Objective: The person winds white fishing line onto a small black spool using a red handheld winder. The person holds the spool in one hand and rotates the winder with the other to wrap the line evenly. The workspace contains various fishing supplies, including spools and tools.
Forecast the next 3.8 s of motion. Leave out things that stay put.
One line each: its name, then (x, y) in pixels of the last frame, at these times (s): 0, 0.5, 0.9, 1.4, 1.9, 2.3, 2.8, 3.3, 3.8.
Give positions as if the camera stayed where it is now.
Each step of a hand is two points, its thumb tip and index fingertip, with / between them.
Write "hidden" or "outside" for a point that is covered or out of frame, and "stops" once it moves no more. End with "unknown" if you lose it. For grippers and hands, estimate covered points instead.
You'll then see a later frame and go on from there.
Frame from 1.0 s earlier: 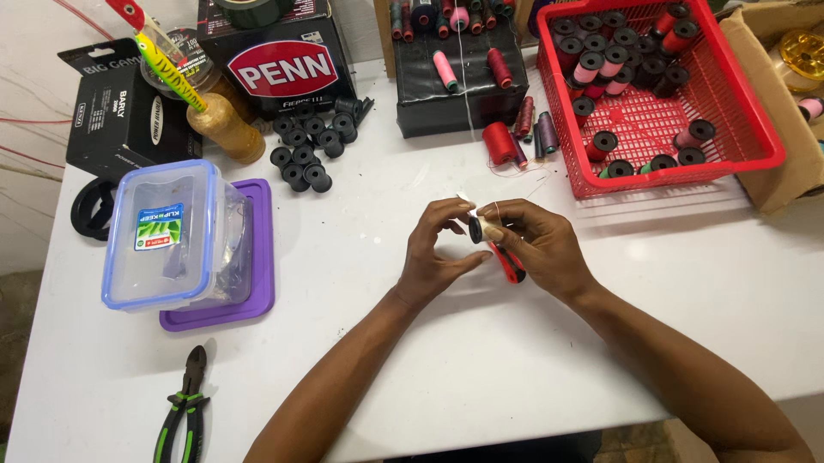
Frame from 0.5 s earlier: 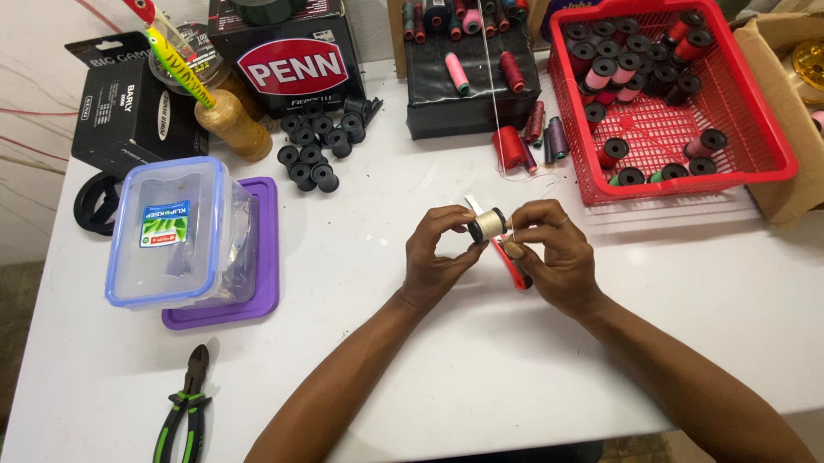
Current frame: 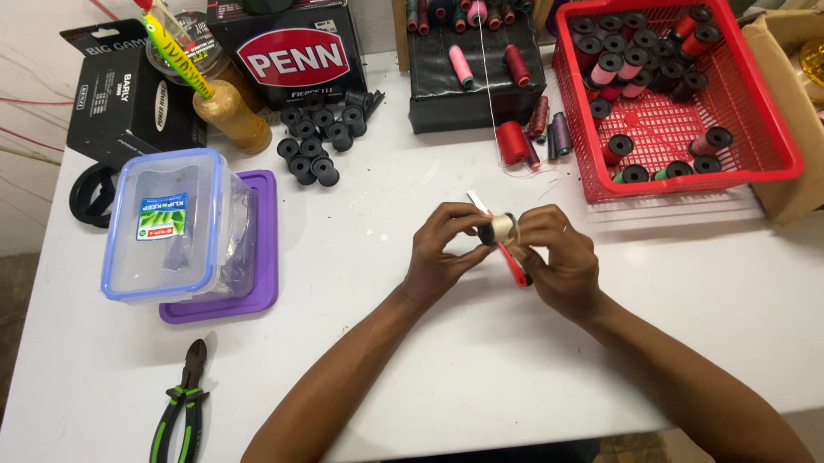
small black spool of white line: (498, 229) (513, 251) (508, 245) (481, 218) (477, 215) (483, 227) (485, 244) (470, 237) (473, 248)
left hand: (497, 243)/(490, 219) (505, 266)/(507, 231) (506, 262)/(496, 228) (486, 234)/(461, 216) (489, 230)/(465, 211) (494, 234)/(479, 210) (490, 234)/(486, 222) (470, 224)/(480, 219) (456, 229)/(490, 239)
right hand: (509, 245)/(510, 248) (522, 205)/(517, 210) (503, 223)/(498, 230) (495, 226)/(486, 229) (496, 228)/(490, 228) (504, 231)/(495, 219) (503, 238)/(476, 211) (494, 233)/(483, 221) (488, 229)/(488, 227)

